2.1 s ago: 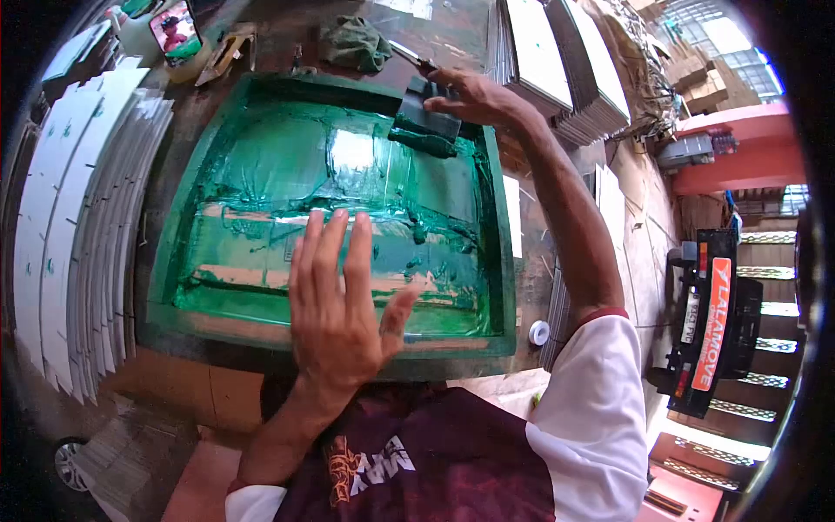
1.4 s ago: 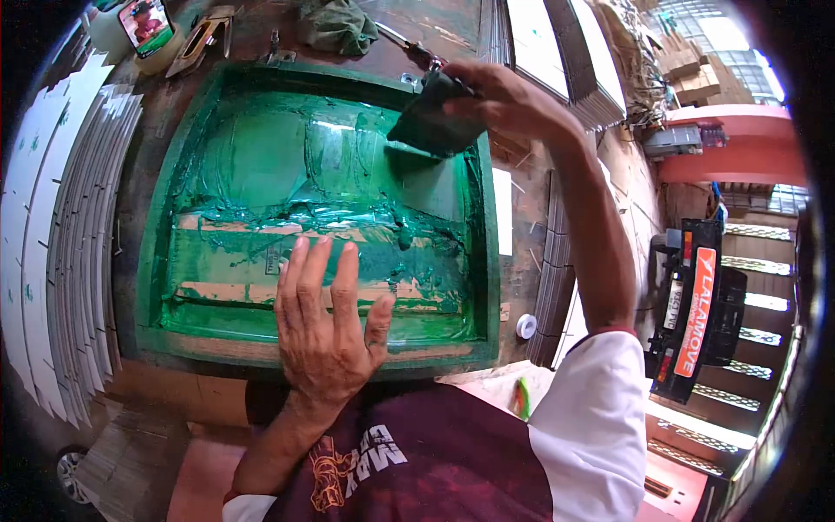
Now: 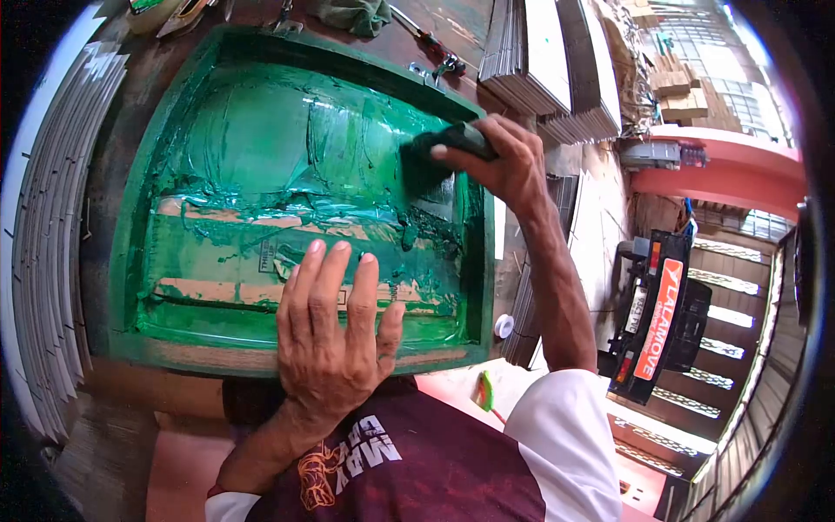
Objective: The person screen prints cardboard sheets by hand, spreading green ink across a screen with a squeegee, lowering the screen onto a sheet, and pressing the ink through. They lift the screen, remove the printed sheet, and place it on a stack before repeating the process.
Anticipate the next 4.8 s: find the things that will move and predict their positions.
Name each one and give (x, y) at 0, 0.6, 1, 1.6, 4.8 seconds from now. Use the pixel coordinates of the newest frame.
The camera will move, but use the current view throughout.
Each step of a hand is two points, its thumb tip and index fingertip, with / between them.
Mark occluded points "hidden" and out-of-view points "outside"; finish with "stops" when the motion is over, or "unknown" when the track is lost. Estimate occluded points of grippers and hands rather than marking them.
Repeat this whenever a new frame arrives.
dark ink squeegee: (441, 154) (399, 129) (230, 158) (231, 158) hidden
green wooden printing screen: (307, 209) (271, 241) (244, 241) (244, 226) (506, 33)
left hand: (389, 303)/(367, 258) (400, 316)/(373, 287) (401, 321)/(368, 318) (404, 328)/(377, 330) (367, 211)/(442, 172)
right hand: (437, 155)/(472, 139) (386, 115)/(416, 111) (215, 174)/(252, 148) (218, 165)/(258, 130) unknown

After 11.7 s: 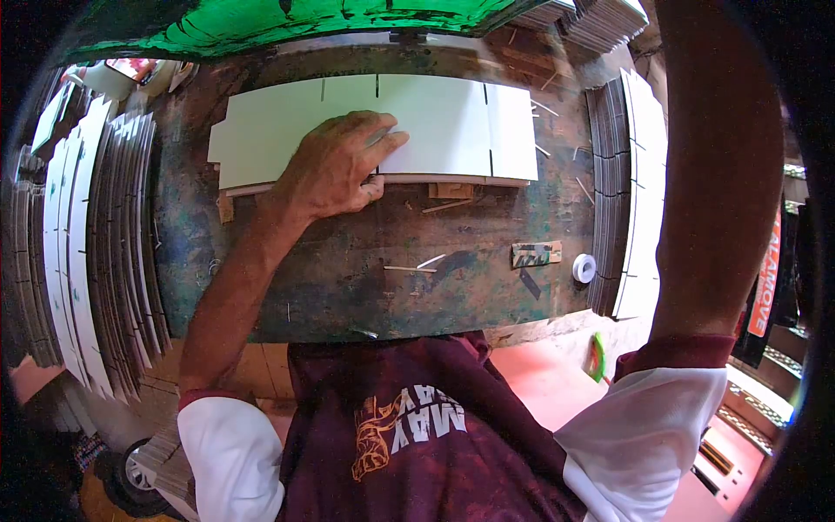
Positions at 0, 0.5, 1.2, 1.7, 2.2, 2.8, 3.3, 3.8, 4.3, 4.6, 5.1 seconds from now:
dark ink squeegee: hidden hidden (513, 89) (403, 67) (414, 99) (410, 131) (210, 158) (209, 116) (236, 123) (355, 10) hidden
green wooden printing screen: hidden hidden (268, 218) (289, 181) (284, 172) (270, 182) (252, 205) (256, 201) (245, 215) (193, 238) outside

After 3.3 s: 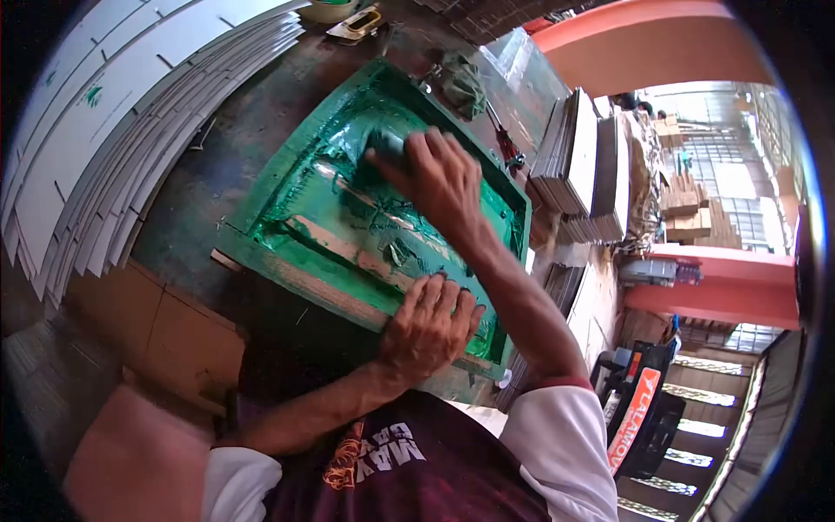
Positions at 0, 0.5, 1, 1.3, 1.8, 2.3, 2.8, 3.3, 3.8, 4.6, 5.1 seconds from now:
dark ink squeegee: (389, 157) (403, 121) (441, 163) (592, 229) (679, 145) hidden hidden hidden (680, 155) (629, 267) (631, 261)
green wooden printing screen: (381, 219) (373, 215) (386, 226) (419, 232) (547, 128) (586, 160) (592, 151) (580, 144) (567, 136) (553, 191) (594, 210)
white cardboard sheet: (421, 201) (421, 201) (421, 201) (421, 201) (421, 201) (422, 210) (435, 213) (520, 133) hidden (119, 23) (119, 23)
left hand: (478, 310)/(457, 300) (466, 311)/(451, 306) (471, 328)/(457, 322) (535, 381)/(527, 372) (540, 306)/(562, 284) (424, 254)/(482, 190) (472, 235)/(523, 208) (150, 429)/(80, 320) unknown
right hand: (378, 161)/(414, 152) (397, 123)/(435, 119) (451, 153)/(455, 150) (609, 220)/(611, 215) (701, 147)/(700, 139) (711, 140)/(697, 139) (714, 139)/(699, 134) (683, 121)/(677, 103) (700, 152)/(690, 138) (623, 267)/(633, 285) (625, 263)/(638, 278)

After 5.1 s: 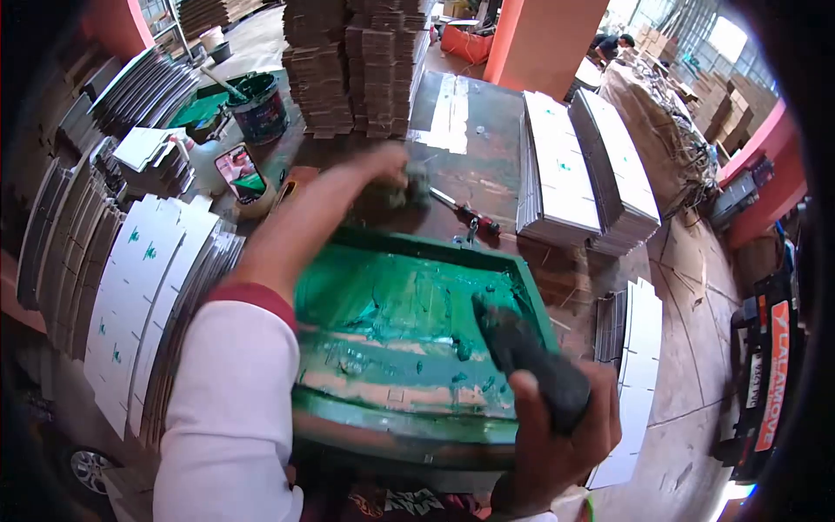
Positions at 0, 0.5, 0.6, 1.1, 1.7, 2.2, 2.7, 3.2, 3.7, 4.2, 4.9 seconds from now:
dark ink squeegee: (528, 359) (571, 200) (576, 162) (563, 98) (562, 114) (556, 95) (561, 96) (555, 78) (560, 94) (582, 321) hidden
green wooden printing screen: (404, 342) (389, 283) (386, 272) (417, 231) (422, 226) (414, 217) (405, 228) (405, 204) (402, 228) (377, 366) (410, 302)
crumpled green rag: (402, 187) (362, 221) (352, 230) (292, 286) (374, 234) (365, 231) (359, 212) (389, 228) (78, 245) (381, 101) (425, 182)

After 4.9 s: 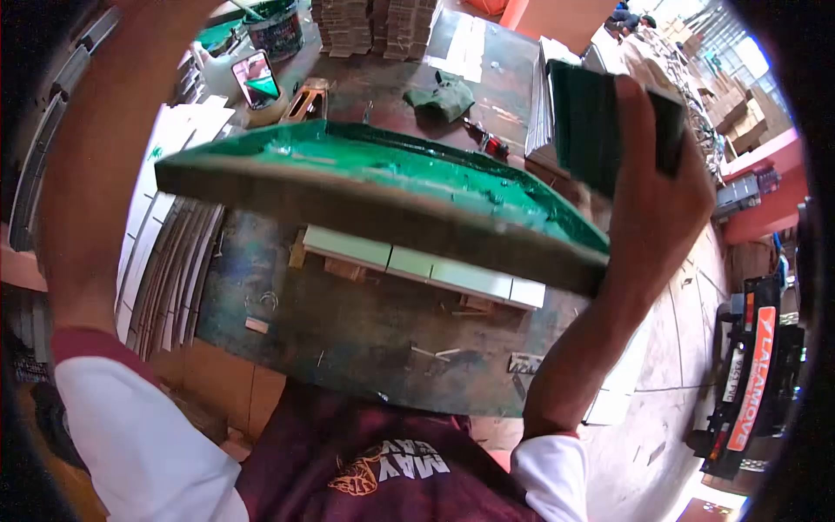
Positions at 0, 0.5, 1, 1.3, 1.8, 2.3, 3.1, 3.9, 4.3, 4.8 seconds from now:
dark ink squeegee: hidden hidden (576, 164) (529, 254) (486, 181) (476, 197) (470, 218) (313, 214) (326, 195) (339, 228)
green wooden printing screen: (442, 157) (454, 141) (345, 246) (357, 274) (356, 277) (363, 258) (356, 246) (297, 272) stops

